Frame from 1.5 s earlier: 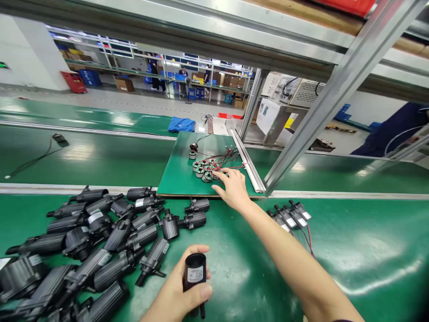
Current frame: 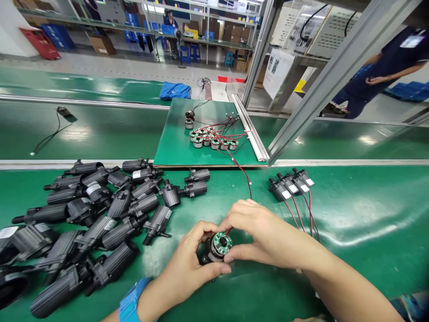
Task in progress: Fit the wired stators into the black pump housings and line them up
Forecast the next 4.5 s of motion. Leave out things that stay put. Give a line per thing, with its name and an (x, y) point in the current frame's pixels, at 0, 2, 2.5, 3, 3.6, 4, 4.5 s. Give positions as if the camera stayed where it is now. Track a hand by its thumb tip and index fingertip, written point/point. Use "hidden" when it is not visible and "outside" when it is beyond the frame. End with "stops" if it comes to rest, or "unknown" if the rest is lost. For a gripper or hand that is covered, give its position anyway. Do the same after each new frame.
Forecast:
black pump housing: (213, 254) (217, 241) (217, 264) (273, 191) (277, 193) stops
black pump housing: hidden hidden hidden (169, 218) (206, 231) (205, 228) (203, 231)
wired stator: hidden hidden hidden hidden (196, 140) (194, 146) (213, 230)
left hand: (228, 266)/(221, 235) (225, 260)/(224, 228) (199, 226)/(194, 223) (179, 220)/(175, 202) (209, 238)/(211, 214) (209, 236)/(210, 213) (210, 238)/(205, 209)

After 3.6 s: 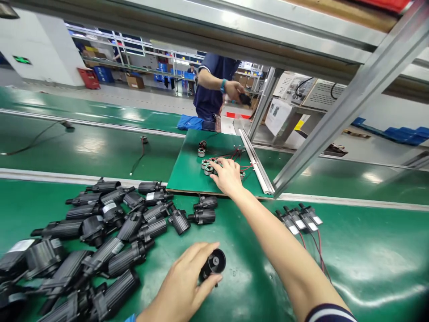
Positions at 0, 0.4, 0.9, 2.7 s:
black pump housing: (214, 265) (216, 262) (213, 263) (203, 270)
wired stator: (209, 169) (206, 174) (226, 263) (234, 265)
left hand: (216, 274)/(220, 246) (216, 271)/(219, 244) (218, 274)/(216, 240) (222, 279)/(223, 257)
right hand: (212, 175)/(211, 165) (206, 177)/(207, 170) (230, 287)/(242, 261) (242, 284)/(242, 264)

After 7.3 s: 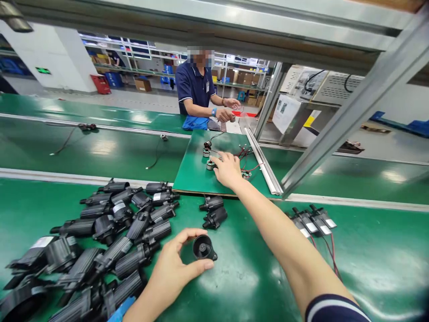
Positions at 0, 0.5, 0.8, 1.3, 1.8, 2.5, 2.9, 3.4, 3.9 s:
black pump housing: (203, 248) (202, 255) (221, 267) (228, 280) (230, 281) (226, 271) (235, 300) (271, 248) (272, 243)
black pump housing: (216, 217) (216, 217) (216, 217) (216, 217) (216, 217) (216, 217) (216, 217) (216, 217) (214, 245)
wired stator: (212, 164) (216, 168) (242, 263) (235, 274) (233, 274) (229, 265) hidden hidden hidden
left hand: (211, 259)/(204, 237) (221, 267)/(212, 248) (228, 277)/(229, 257) (237, 289)/(228, 254) (236, 293)/(228, 264) (229, 281)/(236, 274) (237, 283)/(241, 285) (216, 243)/(218, 227) (212, 249)/(214, 234)
right hand: (216, 168)/(212, 158) (221, 175)/(217, 162) (249, 284)/(246, 247) (229, 300)/(249, 273) (226, 304)/(235, 264) (240, 286)/(242, 264) (248, 320)/(235, 279) (277, 263)/(277, 249) (233, 190)/(235, 183)

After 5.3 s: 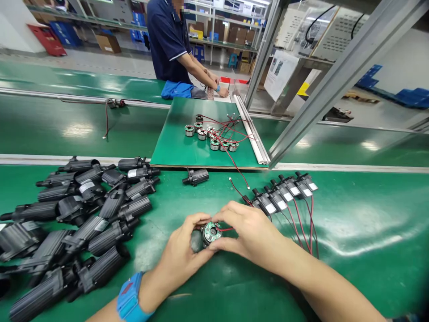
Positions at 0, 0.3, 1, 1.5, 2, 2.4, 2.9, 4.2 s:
black pump housing: (200, 239) (208, 238) (204, 232) (209, 236) (226, 237) (241, 216) stops
black pump housing: hidden (137, 208) (137, 208) (137, 208) (143, 207) (147, 207) (180, 226) (203, 241)
wired stator: (212, 233) (215, 228) (203, 225) (210, 230) hidden hidden hidden hidden
wired stator: hidden hidden hidden hidden (214, 145) (214, 145) (213, 142) (207, 234)
left hand: (213, 243)/(210, 220) (211, 244)/(207, 227) (204, 240)/(214, 231) (213, 245)/(211, 224) (176, 215)/(174, 204) (153, 211)/(151, 197) (182, 217)/(193, 201) (212, 248)/(205, 222)
right hand: (212, 247)/(211, 221) (210, 253)/(209, 222) (208, 241)/(210, 224) (248, 255)/(244, 233) (230, 251)/(240, 247) (240, 219)/(258, 217) (220, 148)/(212, 137) (199, 258)/(217, 228)

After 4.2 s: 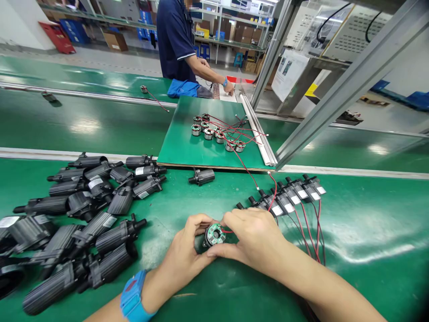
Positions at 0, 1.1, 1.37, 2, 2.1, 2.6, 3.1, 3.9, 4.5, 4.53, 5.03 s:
black pump housing: (283, 200) (283, 200) (283, 200) (289, 198) (289, 199) (317, 192) (327, 190) stops
black pump housing: (272, 205) (272, 205) (272, 205) (278, 204) (279, 205) (307, 190) (317, 190) stops
black pump housing: (259, 207) (259, 207) (259, 207) (259, 207) (259, 207) (296, 191) (306, 191) stops
black pump housing: (243, 210) (243, 210) (243, 210) (243, 210) (243, 210) (285, 192) (287, 188) stops
black pump housing: (210, 241) (212, 253) (216, 264) (236, 222) (238, 219) (275, 199) (286, 205) (286, 205) (286, 205) (286, 205) (268, 193)
black pump housing: (292, 195) (292, 195) (292, 195) (297, 194) (297, 193) (329, 193) (332, 190) stops
black pump housing: (300, 191) (300, 191) (300, 191) (300, 191) (300, 191) (345, 199) stops
black pump housing: (318, 185) (318, 185) (318, 185) (318, 185) (318, 185) (318, 185) (318, 185) (318, 185) (356, 184) (358, 186) (404, 218)
left hand: (218, 249)/(212, 223) (218, 260)/(223, 243) (215, 237)/(222, 235) (241, 244)/(246, 225) (243, 237)/(248, 221) (280, 218)/(286, 204) (282, 252)/(280, 244) (283, 252)/(287, 237) (283, 236)/(291, 222) (284, 232)/(294, 219) (262, 194)/(280, 195)
right hand: (207, 259)/(225, 229) (255, 297)/(250, 274) (216, 291)/(215, 263) (269, 223)/(271, 201) (272, 221)/(274, 195) (307, 209)/(305, 190) (344, 273)/(332, 250) (381, 228)/(380, 219) (350, 179)/(350, 179) (354, 181)/(354, 182) (396, 214)/(402, 219)

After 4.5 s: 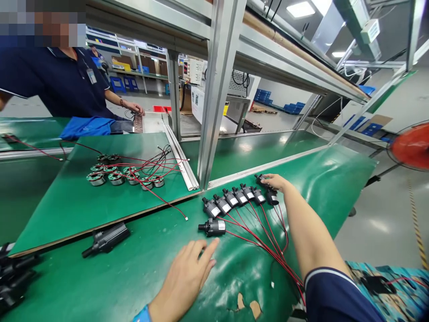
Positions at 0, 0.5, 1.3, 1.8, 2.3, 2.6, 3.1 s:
black pump housing: (213, 228) (197, 221) (201, 209) (201, 209) (201, 209) (201, 209) hidden
black pump housing: (109, 240) (109, 240) (109, 240) (119, 238) (118, 246) (100, 313) outside
black pump housing: (263, 182) (291, 194) (265, 188) stops
left hand: (212, 261)/(218, 241) (187, 227)/(206, 219) (180, 227)/(184, 213) (116, 252)/(116, 233) (122, 262)/(112, 239) outside/(93, 296) outside/(82, 294)
right hand: (260, 179)/(262, 178) (287, 193)/(291, 195) (269, 270)/(277, 274) (286, 321)/(275, 293) (286, 270)/(280, 260) (178, 216)/(176, 212) (107, 187)/(108, 173)

